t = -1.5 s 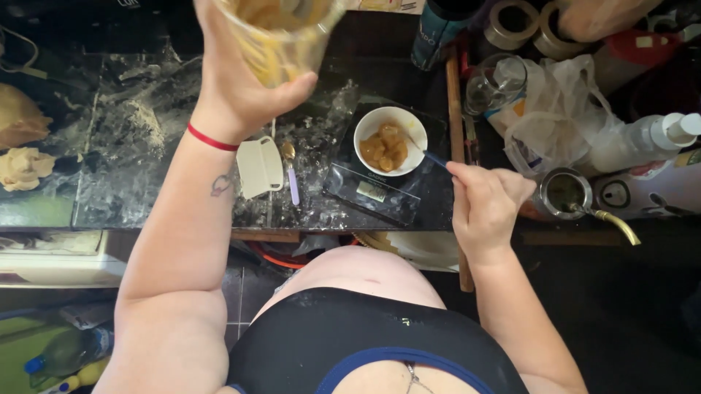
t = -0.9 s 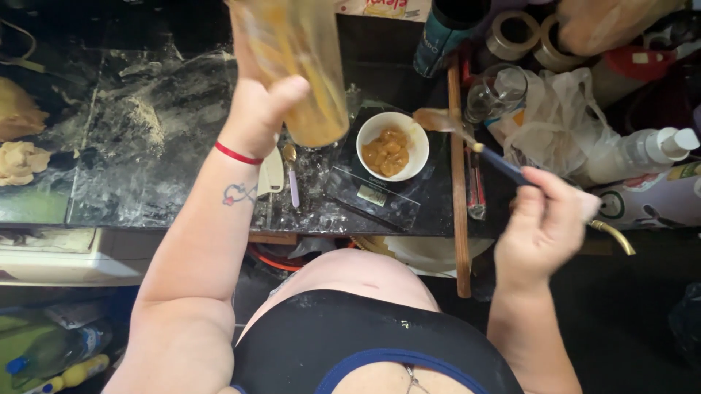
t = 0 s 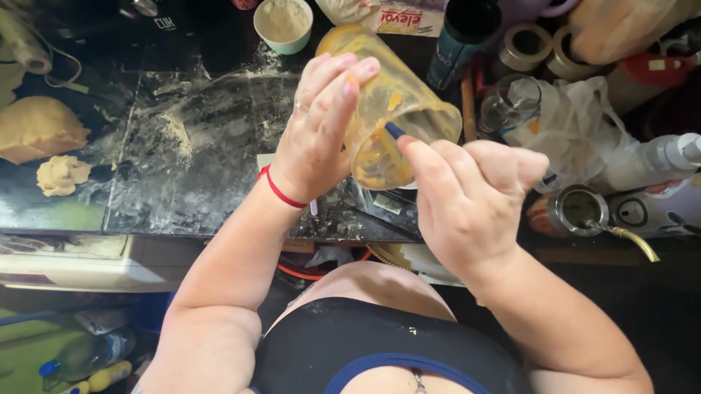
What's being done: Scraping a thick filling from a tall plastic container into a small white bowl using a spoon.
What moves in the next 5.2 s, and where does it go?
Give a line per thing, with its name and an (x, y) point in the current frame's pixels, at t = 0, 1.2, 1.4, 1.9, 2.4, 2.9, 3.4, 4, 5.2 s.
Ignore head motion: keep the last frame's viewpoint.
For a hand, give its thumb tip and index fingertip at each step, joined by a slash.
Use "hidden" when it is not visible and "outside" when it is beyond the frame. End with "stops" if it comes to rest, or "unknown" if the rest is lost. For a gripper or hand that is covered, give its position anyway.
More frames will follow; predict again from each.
tall clear plastic container: (389, 104) (286, 88) (293, 85) (376, 98) (400, 94) (381, 65) (405, 57) (445, 41) (367, 55)
blue-handled metal spoon: (390, 127) (442, 169) (452, 163) (530, 142) (401, 120) (445, 177) (411, 121) (444, 84) (445, 172)
left hand: (381, 110)/(352, 85) (281, 91)/(261, 56) (271, 83)/(280, 50) (388, 133)/(312, 35) (390, 115)/(362, 76) (370, 94)/(333, 41) (384, 69)/(363, 30) (392, 33)/(412, 24) (357, 77)/(352, 8)
right hand: (427, 150)/(408, 142) (481, 194)/(471, 188) (499, 195)/(486, 187) (615, 191)/(611, 182) (435, 135)/(415, 132) (524, 239)/(512, 226) (455, 168)/(439, 151) (489, 134)/(471, 118) (482, 195)/(467, 190)

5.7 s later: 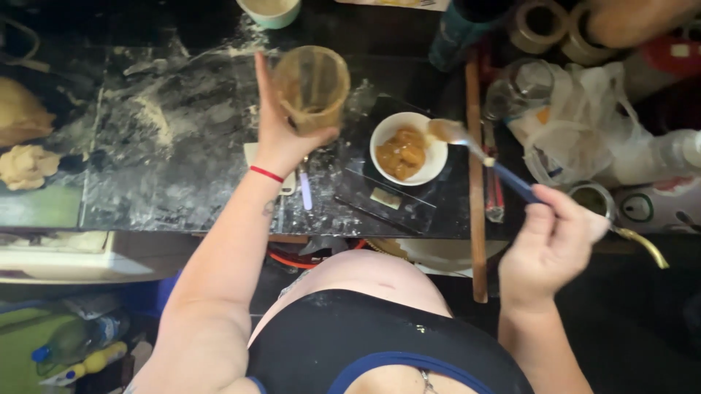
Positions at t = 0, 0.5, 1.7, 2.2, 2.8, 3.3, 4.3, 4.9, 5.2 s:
tall clear plastic container: (311, 93) (323, 102) (343, 99) (337, 79) (370, 87) (365, 78) (309, 69) stops
blue-handled metal spoon: (490, 162) (472, 126) (331, 119) (436, 184) (363, 121) (426, 151) (470, 164) (482, 172) (475, 170)
left hand: (336, 128)/(255, 52) (333, 143)/(287, 54) (355, 118)/(256, 72) (328, 77)/(227, 30) (359, 92)/(328, 30) (366, 100)/(316, 7) (426, 213)/(447, 155) (412, 198)/(444, 139) (432, 109)/(426, 103)
right hand: (545, 204)/(541, 191) (547, 167)/(546, 152) (372, 158)/(358, 142) (536, 229)/(519, 206) (409, 150)/(393, 144) (500, 177)/(487, 160) (539, 180)/(525, 172) (550, 185)/(536, 177) (541, 172)/(525, 170)

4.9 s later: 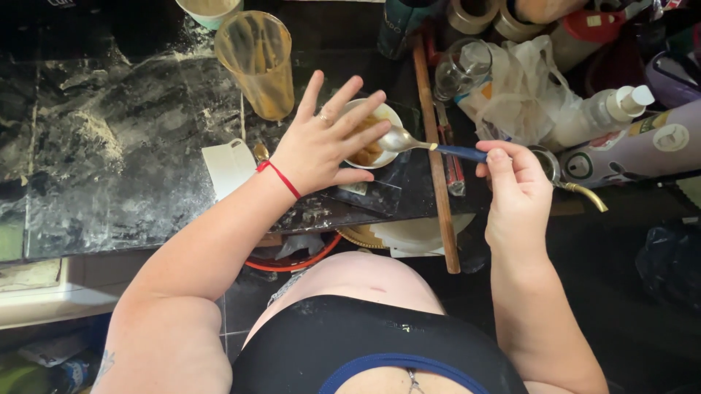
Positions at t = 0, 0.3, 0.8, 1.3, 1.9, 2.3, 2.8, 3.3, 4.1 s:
tall clear plastic container: (259, 66) (259, 66) (259, 66) (259, 66) (287, 86) (274, 79) (282, 56) (269, 42) (289, 53)
blue-handled metal spoon: (435, 147) (427, 144) (408, 128) (443, 125) (319, 96) (255, 92) (263, 94) (354, 138) (335, 117)
left hand: (375, 182)/(396, 120) (379, 91)/(376, 89) (374, 72)/(380, 99) (281, 108)/(188, 30) (308, 101)/(191, 37) (289, 108)/(168, 46) (298, 70)/(142, 18) (283, 56)/outside (255, 50)/outside
right hand: (495, 151)/(482, 145) (484, 138)/(472, 139) (444, 120)/(440, 121) (513, 134)/(503, 131) (375, 127)/(361, 115) (270, 104)/(273, 108) (311, 146)/(295, 131) (439, 203)/(433, 176) (417, 147)/(396, 143)

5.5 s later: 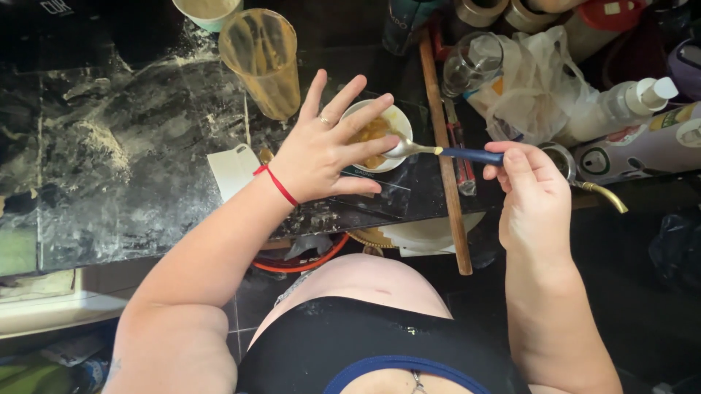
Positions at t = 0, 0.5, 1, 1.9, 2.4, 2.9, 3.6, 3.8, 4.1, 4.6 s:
tall clear plastic container: (264, 66) (264, 66) (264, 66) (314, 86) (310, 113) (323, 104) (364, 84) (369, 92) (340, 72) (265, 77)
blue-handled metal spoon: (440, 151) (431, 147) (420, 134) (355, 112) (307, 127) (330, 116) (388, 93) (377, 103) (412, 129) (453, 138)
left hand: (385, 195)/(403, 137) (387, 89)/(384, 86) (311, 78)/(295, 47) (330, 112)/(201, 23) (293, 163)/(297, 20) (303, 111)/(238, 8) (330, 69)/outside (329, 66)/(363, 6) (286, 79)/outside (295, 114)/(194, 49)
right hand: (511, 148)/(491, 147) (496, 136)/(479, 139) (473, 127)/(464, 128) (413, 142)/(406, 128) (346, 152)/(320, 137) (428, 123)/(371, 121) (449, 140)/(433, 132) (429, 111)/(393, 114) (500, 135)/(484, 132) (515, 155)/(500, 146)

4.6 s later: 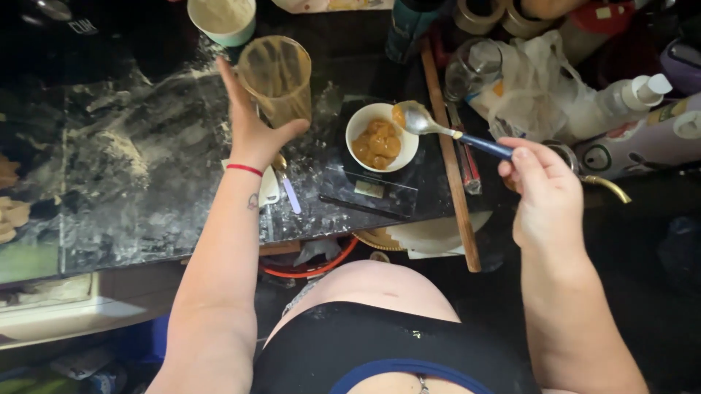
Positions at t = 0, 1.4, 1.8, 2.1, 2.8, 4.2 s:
tall clear plastic container: (278, 83) (278, 83) (278, 83) (278, 83) (338, 113) (345, 110)
blue-handled metal spoon: (458, 136) (444, 155) (430, 148) (449, 140) (359, 124) (367, 135)
left hand: (306, 118)/(213, 58) (378, 112)/(394, 114) (370, 121)/(373, 98) (304, 111)/(192, 62) (355, 132)/(257, 62) (351, 129)/(271, 59)
right hand: (518, 149)/(503, 141) (499, 166)/(489, 153) (476, 152)/(467, 145) (507, 148)/(494, 139) (409, 148)/(393, 135) (437, 155)/(422, 143)

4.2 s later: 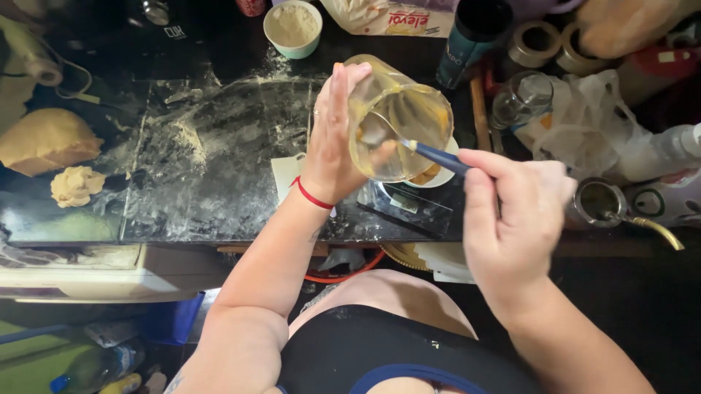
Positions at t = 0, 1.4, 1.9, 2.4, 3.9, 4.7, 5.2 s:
tall clear plastic container: (396, 120) (392, 147) (382, 123) (355, 98) stops
blue-handled metal spoon: (414, 146) (398, 146) (432, 155) (490, 150) (455, 175) (490, 159) (478, 136)
left hand: (398, 140)/(337, 70) (352, 173)/(433, 79) (341, 153)/(406, 52) (358, 144)/(332, 45) (447, 209)/(449, 140) (459, 126)/(431, 150) (500, 93)/(434, 151)
right hand: (479, 171)/(465, 158) (426, 148)/(398, 151) (500, 159)/(469, 159) (556, 160)/(543, 151) (491, 199)/(474, 199) (551, 169)/(543, 158) (540, 118)/(526, 127)

